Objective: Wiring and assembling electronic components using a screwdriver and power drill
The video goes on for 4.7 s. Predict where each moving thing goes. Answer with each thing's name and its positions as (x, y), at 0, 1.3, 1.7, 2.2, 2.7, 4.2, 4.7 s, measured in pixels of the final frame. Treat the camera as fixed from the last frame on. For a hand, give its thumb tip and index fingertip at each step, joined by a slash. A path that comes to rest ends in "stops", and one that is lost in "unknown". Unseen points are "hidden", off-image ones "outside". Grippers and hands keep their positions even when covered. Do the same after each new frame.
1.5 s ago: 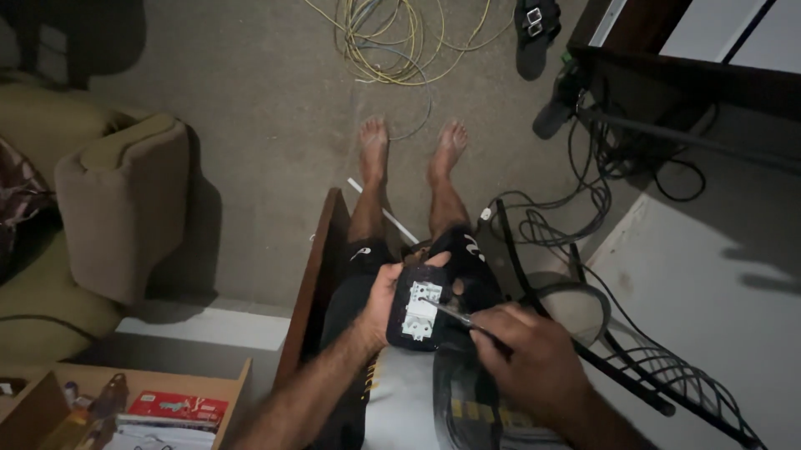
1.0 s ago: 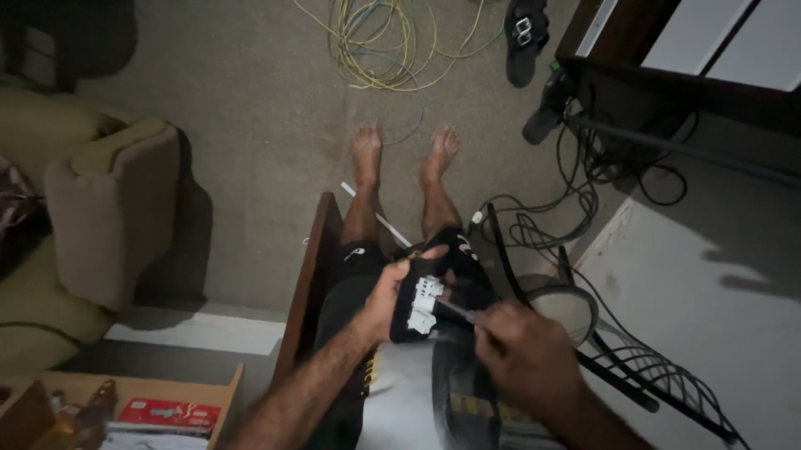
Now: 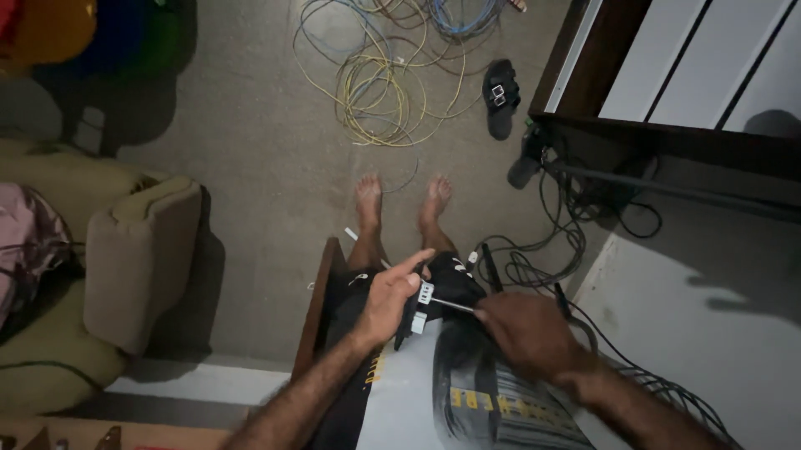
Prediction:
screwdriver: (468, 309) (476, 288) (478, 287) (479, 293) stops
left hand: (417, 277)/(430, 253) (410, 275)/(415, 257) (418, 285)/(418, 259) (412, 282)/(413, 255) stops
right hand: (479, 317)/(481, 318) (503, 280)/(502, 267) (505, 275)/(498, 266) (507, 286)/(495, 277) (485, 296)/(483, 281) (477, 309)/(487, 289) (473, 303)/(478, 298)

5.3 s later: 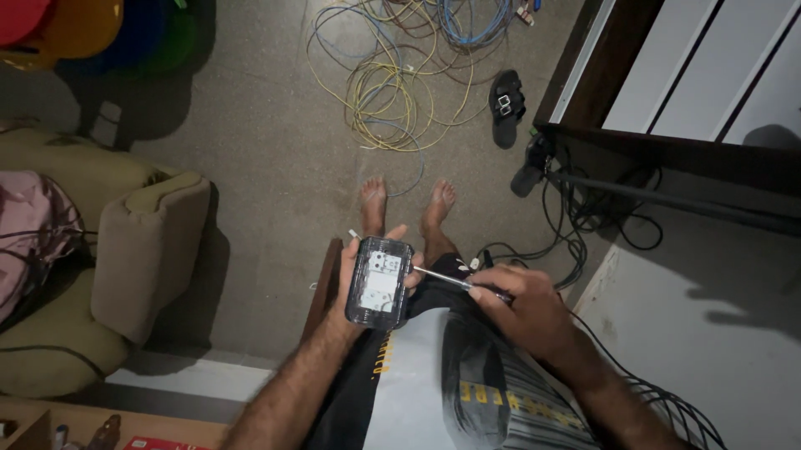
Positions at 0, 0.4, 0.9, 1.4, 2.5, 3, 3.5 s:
black wall socket plate with white terminals: (379, 284) (383, 287) (388, 290) (393, 292) (356, 312) (374, 275) hidden
screwdriver: (463, 285) (450, 291) (453, 296) (456, 294) (440, 262) (421, 229) (369, 176)
blue wire: (416, 185) (416, 185) (416, 185) (416, 185) (416, 185) (416, 185) (427, 149)
left hand: (353, 240)/(405, 226) (358, 246)/(411, 232) (364, 250)/(415, 237) (380, 258)/(414, 236) (325, 298)/(347, 269) (346, 259)/(369, 250) (385, 248)/(390, 246)
right hand: (471, 286)/(466, 281) (456, 296)/(449, 289) (454, 297)/(451, 291) (457, 298)/(456, 294) (452, 265)/(456, 262) (409, 228)/(420, 233) (372, 184)/(374, 179)

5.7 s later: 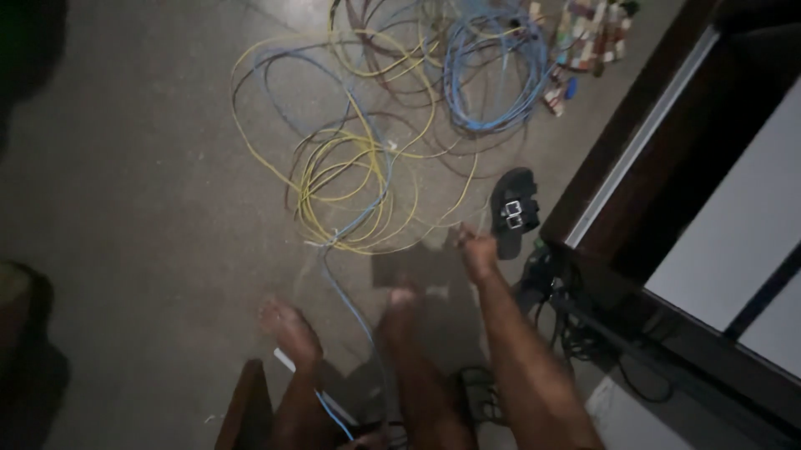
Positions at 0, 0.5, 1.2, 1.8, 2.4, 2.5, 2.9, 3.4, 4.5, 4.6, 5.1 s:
screwdriver: (461, 235) (475, 283) outside hidden hidden hidden hidden hidden hidden hidden hidden
blue wire: (363, 325) (373, 325) outside hidden hidden hidden hidden hidden hidden hidden hidden
yellow wire: (350, 190) (454, 223) outside hidden hidden hidden hidden hidden hidden hidden hidden
left hand: (275, 300)/(268, 297) (296, 318)/(277, 308) outside unknown
right hand: (460, 230)/(459, 228) (490, 216)/(491, 224) outside unknown

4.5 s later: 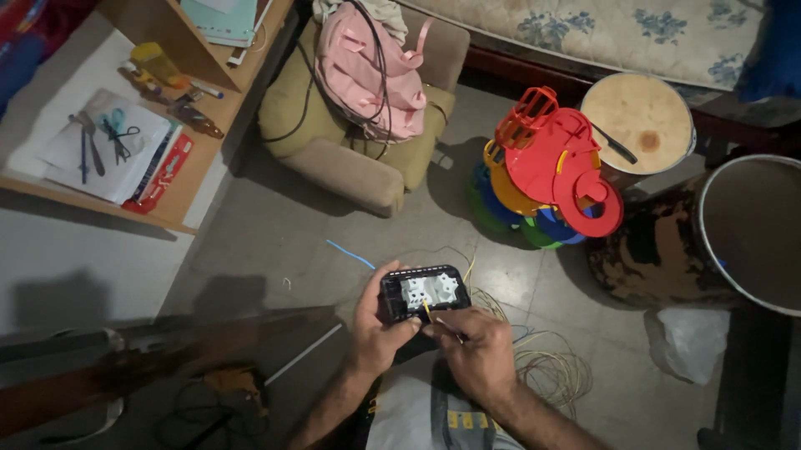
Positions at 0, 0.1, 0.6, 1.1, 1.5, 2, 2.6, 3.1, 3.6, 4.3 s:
black wall socket plate with white terminals: (425, 292) (425, 293) (415, 300) (423, 329) (386, 303) (402, 286) (405, 290) (403, 291) (406, 291) (410, 293)
screwdriver: (449, 329) (446, 331) hidden hidden hidden (434, 335) (437, 338) (433, 338) (436, 333) (433, 331)
blue wire: (353, 255) (356, 257) (350, 261) (374, 253) (452, 276) (404, 320) stops
yellow wire: (429, 312) (426, 314) (419, 325) (421, 369) (399, 346) (464, 306) (403, 313) (403, 315) (407, 316) (412, 318)
left hand: (417, 320)/(397, 265) (415, 321)/(396, 267) (415, 323)/(393, 279) (417, 349)/(403, 294) (384, 324)/(363, 288) (398, 305)/(384, 276) (394, 321)/(388, 279) (396, 318)/(386, 284) (396, 317)/(392, 285) (404, 323)/(397, 290)
right hand: (432, 329)/(431, 318) (427, 329)/(428, 318) (427, 336)/(422, 322) (374, 270)/(380, 274) (461, 283)/(457, 293) (414, 336)/(414, 335) (414, 336)/(415, 338) (411, 334)/(414, 342) (409, 336)/(412, 342) (409, 332)/(421, 346)

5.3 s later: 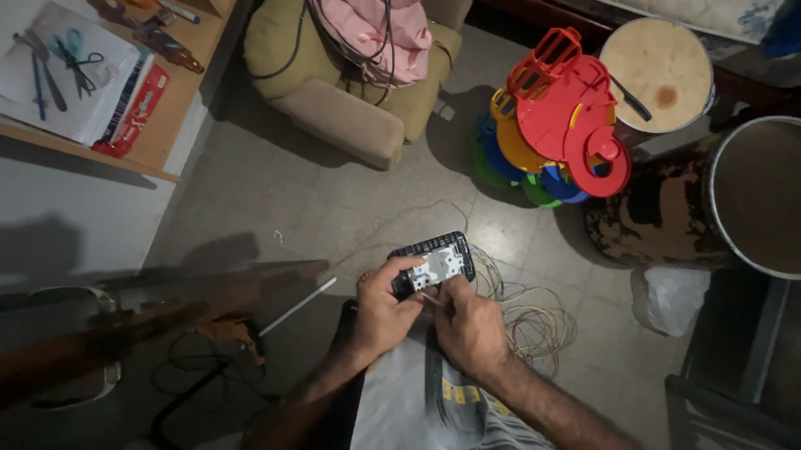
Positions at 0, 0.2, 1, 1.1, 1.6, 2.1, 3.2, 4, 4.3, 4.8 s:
black wall socket plate with white terminals: (432, 266) (428, 269) (430, 268) (431, 269) (429, 270) (432, 269) (436, 258) (439, 255) stops
screwdriver: (434, 300) (438, 301) (465, 311) (465, 311) (462, 309) (459, 306) (460, 302) (471, 300) (466, 303) (463, 301)
yellow wire: (486, 278) (485, 274) (480, 271) (481, 272) (481, 272) (482, 266) (486, 262) stops
left hand: (428, 289)/(423, 262) (426, 288)/(420, 266) (430, 288)/(429, 270) (430, 289)/(430, 271) (428, 290)/(429, 272) (428, 290)/(434, 271) (429, 282)/(440, 262) stops
right hand: (440, 303)/(451, 302) (435, 306)/(455, 299) (479, 333)/(477, 314) (479, 332)/(474, 315) (471, 326)/(470, 311) (472, 333)/(462, 308) (471, 313)/(474, 320) (490, 300)/(487, 311) (473, 304)/(480, 308) (474, 311)/(474, 313)

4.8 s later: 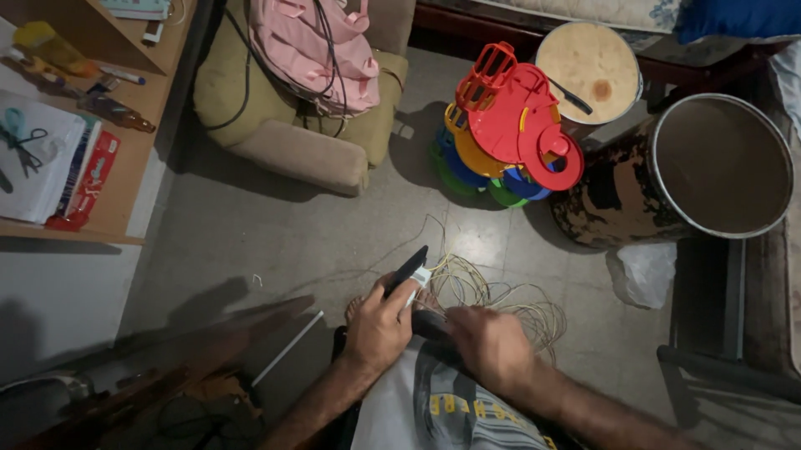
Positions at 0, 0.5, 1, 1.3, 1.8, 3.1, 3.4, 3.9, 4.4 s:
black wall socket plate with white terminals: (411, 274) (413, 276) (412, 276) (411, 269) (415, 262) (396, 229) (395, 234) (404, 221) (403, 236)
screwdriver: (442, 318) (444, 315) (443, 315) (448, 320) (446, 302) (416, 270) (420, 282) (422, 267) (424, 282)
yellow wire: (456, 275) (458, 276) (458, 274) (456, 272) (455, 268) (438, 245) stops
left hand: (406, 298)/(417, 282) (406, 303)/(420, 281) (406, 305)/(420, 281) (404, 300)/(417, 276) (408, 292)/(420, 267) (385, 261)/(401, 240) (383, 259)/(399, 242) (388, 252)/(409, 233) (384, 263)/(407, 246)
right hand: (454, 326)/(454, 328) (453, 330)/(450, 326) (455, 328)/(454, 320) (446, 316)/(448, 321) (455, 306)/(451, 302) (433, 312)/(413, 265) (435, 280)/(423, 283) (438, 304)/(419, 265) (430, 291)/(429, 287)

